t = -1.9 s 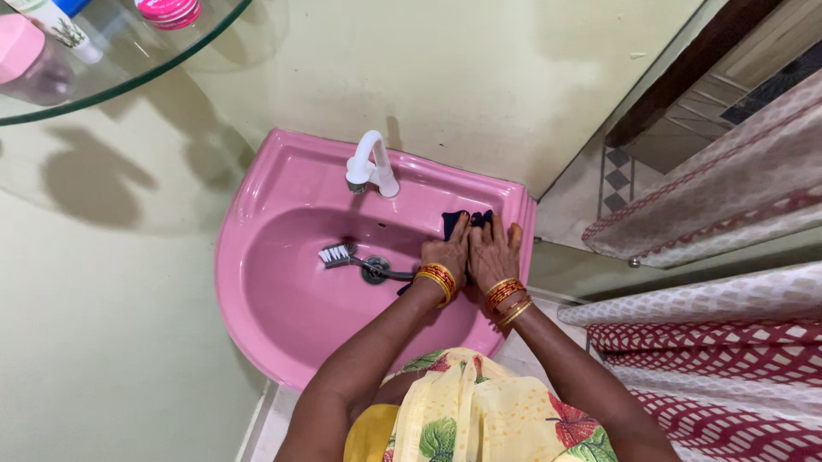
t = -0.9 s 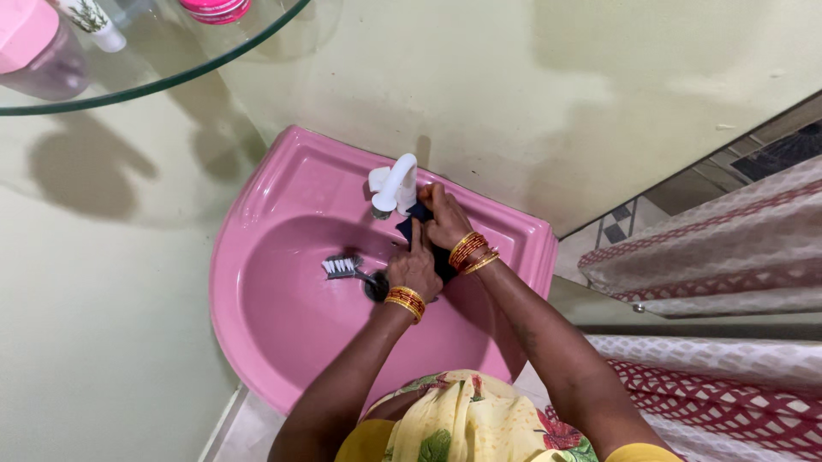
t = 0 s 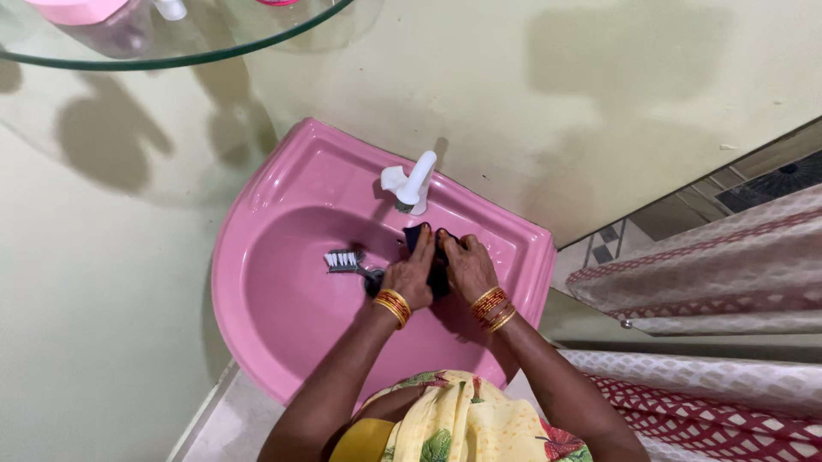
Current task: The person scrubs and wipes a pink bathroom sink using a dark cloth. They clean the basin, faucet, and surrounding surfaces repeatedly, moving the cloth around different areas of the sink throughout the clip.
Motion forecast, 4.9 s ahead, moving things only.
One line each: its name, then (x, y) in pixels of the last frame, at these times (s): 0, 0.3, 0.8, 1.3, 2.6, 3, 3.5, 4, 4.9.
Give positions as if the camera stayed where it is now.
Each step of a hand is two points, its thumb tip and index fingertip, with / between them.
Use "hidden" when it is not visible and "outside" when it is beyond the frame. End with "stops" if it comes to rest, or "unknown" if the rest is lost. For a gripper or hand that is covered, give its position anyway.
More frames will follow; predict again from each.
dark navy cloth: (430, 257) (426, 267) (397, 249) (476, 266) (459, 292) (426, 252) (336, 228) (245, 260) (381, 380)
left hand: (419, 287)/(428, 226) (405, 277)/(418, 217) (390, 270)/(387, 211) (468, 311)/(483, 249) (452, 305)/(459, 276) (408, 265)/(421, 242) (316, 239)/(325, 215) (231, 292)/(230, 268) (362, 383)/(361, 365)
right hand: (453, 260)/(443, 235) (457, 267)/(455, 239) (415, 245)/(407, 222) (492, 251)/(496, 244) (466, 266)/(472, 255) (437, 240)/(439, 229) (342, 206)/(350, 197) (238, 248)/(250, 213) (376, 361)/(382, 358)

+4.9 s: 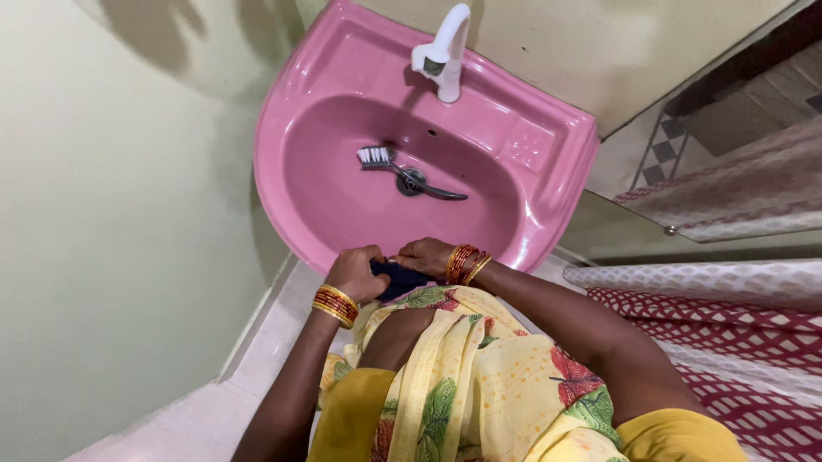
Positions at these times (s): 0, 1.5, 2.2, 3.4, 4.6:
dark navy cloth: (399, 277) (426, 161) (453, 196) (445, 254) (326, 230)
grey scrub brush with white bristles: (405, 176) (383, 183) (409, 219) (410, 176) (410, 176)
left hand: (380, 278)/(380, 262) (444, 204)/(438, 203) (455, 243)/(449, 241) (418, 269)/(427, 249) (319, 242)/(316, 219)
right hand: (395, 261)/(401, 260) (422, 176)/(398, 156) (445, 205)/(432, 185) (453, 263)/(460, 254) (316, 255)/(326, 211)

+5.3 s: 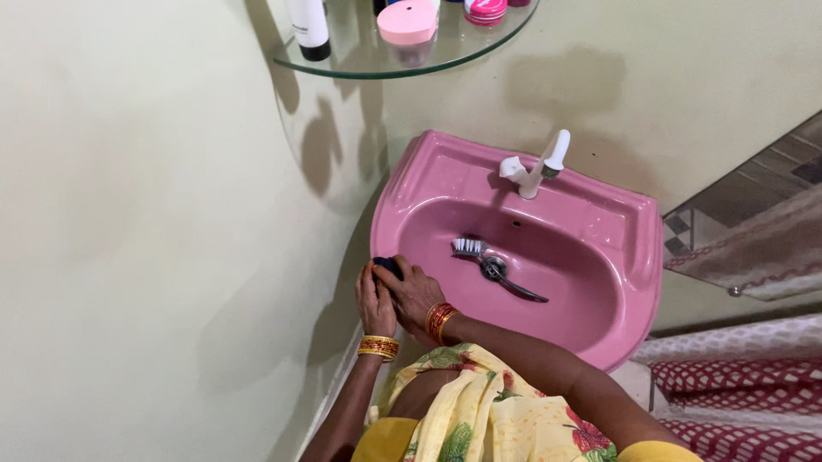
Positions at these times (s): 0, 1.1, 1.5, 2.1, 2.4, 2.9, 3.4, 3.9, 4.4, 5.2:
dark navy cloth: (387, 268) (409, 124) (431, 155) (469, 133) (477, 162) (453, 258) (484, 322) (550, 335) (556, 294) (610, 288)
left hand: (379, 281)/(370, 262) (396, 129)/(392, 125) (421, 113)/(409, 107) (457, 150)/(459, 131) (463, 174)/(465, 158) (449, 246)/(450, 240) (479, 310)/(481, 300) (526, 312)/(532, 287) (510, 299)/(508, 293) (504, 298)/(496, 291)
right hand: (386, 296)/(376, 264) (404, 132)/(399, 120) (435, 120)/(434, 122) (465, 152)/(464, 138) (470, 178)/(470, 161) (445, 246)/(443, 240) (478, 311)/(474, 312) (572, 318)/(566, 322) (551, 316)/(548, 310) (638, 299)/(647, 294)

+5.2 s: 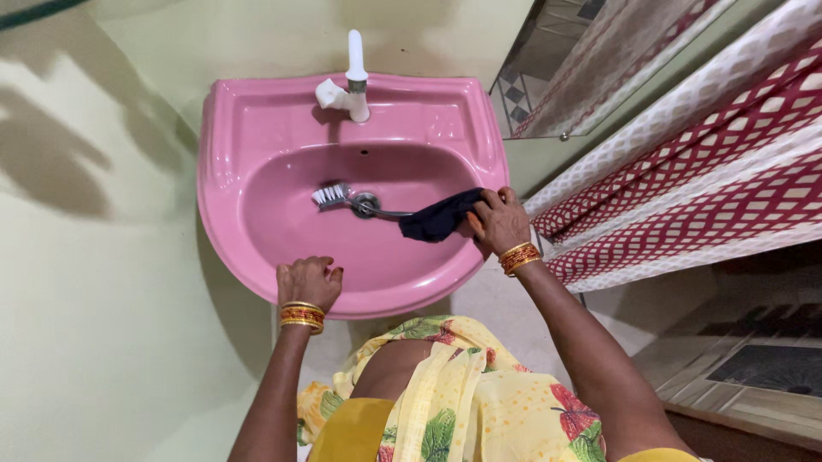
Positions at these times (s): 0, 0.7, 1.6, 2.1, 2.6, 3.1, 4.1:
dark navy cloth: (443, 216) (446, 175) (455, 137) (449, 120) (393, 129) (295, 150) (194, 91)
left hand: (339, 270)/(332, 264) (337, 276)/(328, 272) (428, 189)/(410, 168) (445, 171)/(445, 122) (394, 181)/(385, 129) (287, 166)/(278, 154) (173, 130)/(161, 86)
right hand: (470, 218)/(478, 209) (458, 142)/(467, 141) (482, 81)/(469, 91) (443, 158)/(446, 110) (412, 168)/(393, 132) (318, 185)/(298, 147) (216, 132)/(172, 93)

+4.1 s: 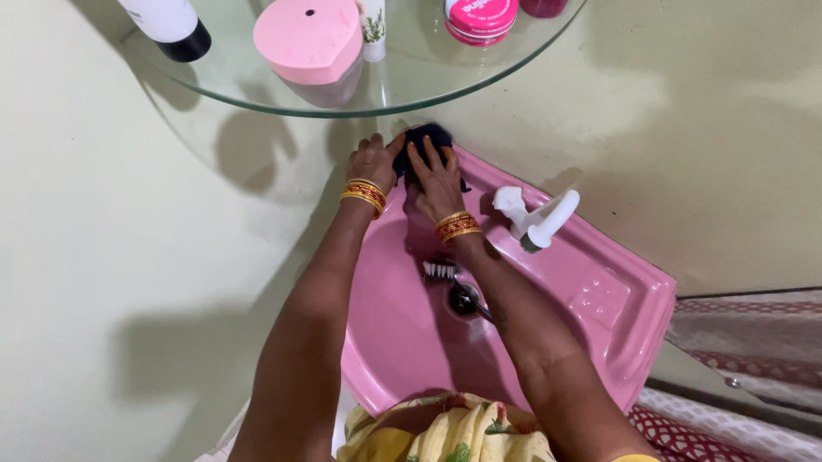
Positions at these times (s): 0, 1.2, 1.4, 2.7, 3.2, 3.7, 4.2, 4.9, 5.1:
dark navy cloth: (423, 149) (336, 334) (370, 378) (611, 354) (594, 321) (544, 279) (524, 289) (451, 246) (447, 235)
left hand: (387, 165)/(403, 133) (321, 356)/(316, 319) (348, 397)/(349, 357) (573, 403)/(588, 359) (549, 334)/(562, 303) (525, 304)/(530, 277) (498, 295)/(499, 278) (433, 243)/(438, 232) (431, 228)/(431, 214)
right hand: (414, 183)/(408, 142) (342, 353)/(327, 333) (376, 392)/(366, 366) (600, 378)/(608, 350) (575, 319)/(586, 298) (541, 280)/(546, 254) (518, 280)/(533, 259) (465, 247)/(477, 244) (455, 226)/(465, 225)

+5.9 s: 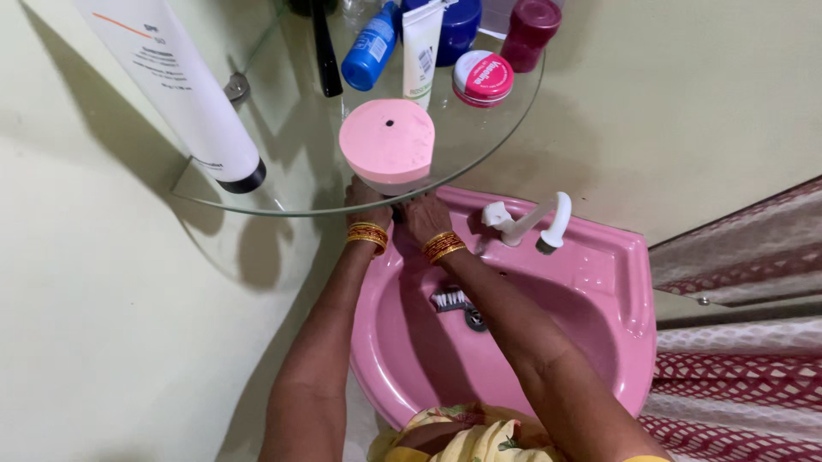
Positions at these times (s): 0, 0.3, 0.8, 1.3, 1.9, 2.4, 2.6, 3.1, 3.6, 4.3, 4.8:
dark navy cloth: (398, 212) (387, 229) (372, 231) (369, 358) (461, 453) (569, 451) (605, 424) (637, 357) (633, 313) (610, 286) (592, 298)
left hand: (378, 199)/(373, 185) (358, 187)/(349, 176) (351, 238)/(357, 228) (342, 355)/(344, 346) (447, 459)/(444, 438) outside/(556, 447) (585, 438)/(583, 415) (615, 375)/(633, 346) (614, 322)/(641, 299) (572, 268)/(584, 247) (549, 291)/(556, 273)
right hand: (405, 203)/(405, 195) (373, 207)/(376, 185) (371, 247)/(370, 224) (372, 380)/(358, 344) outside/(462, 427) outside/(573, 433) (608, 441)/(614, 405) (624, 362)/(651, 339) (631, 315)/(640, 305) (586, 278)/(619, 257) (565, 303)/(578, 283)

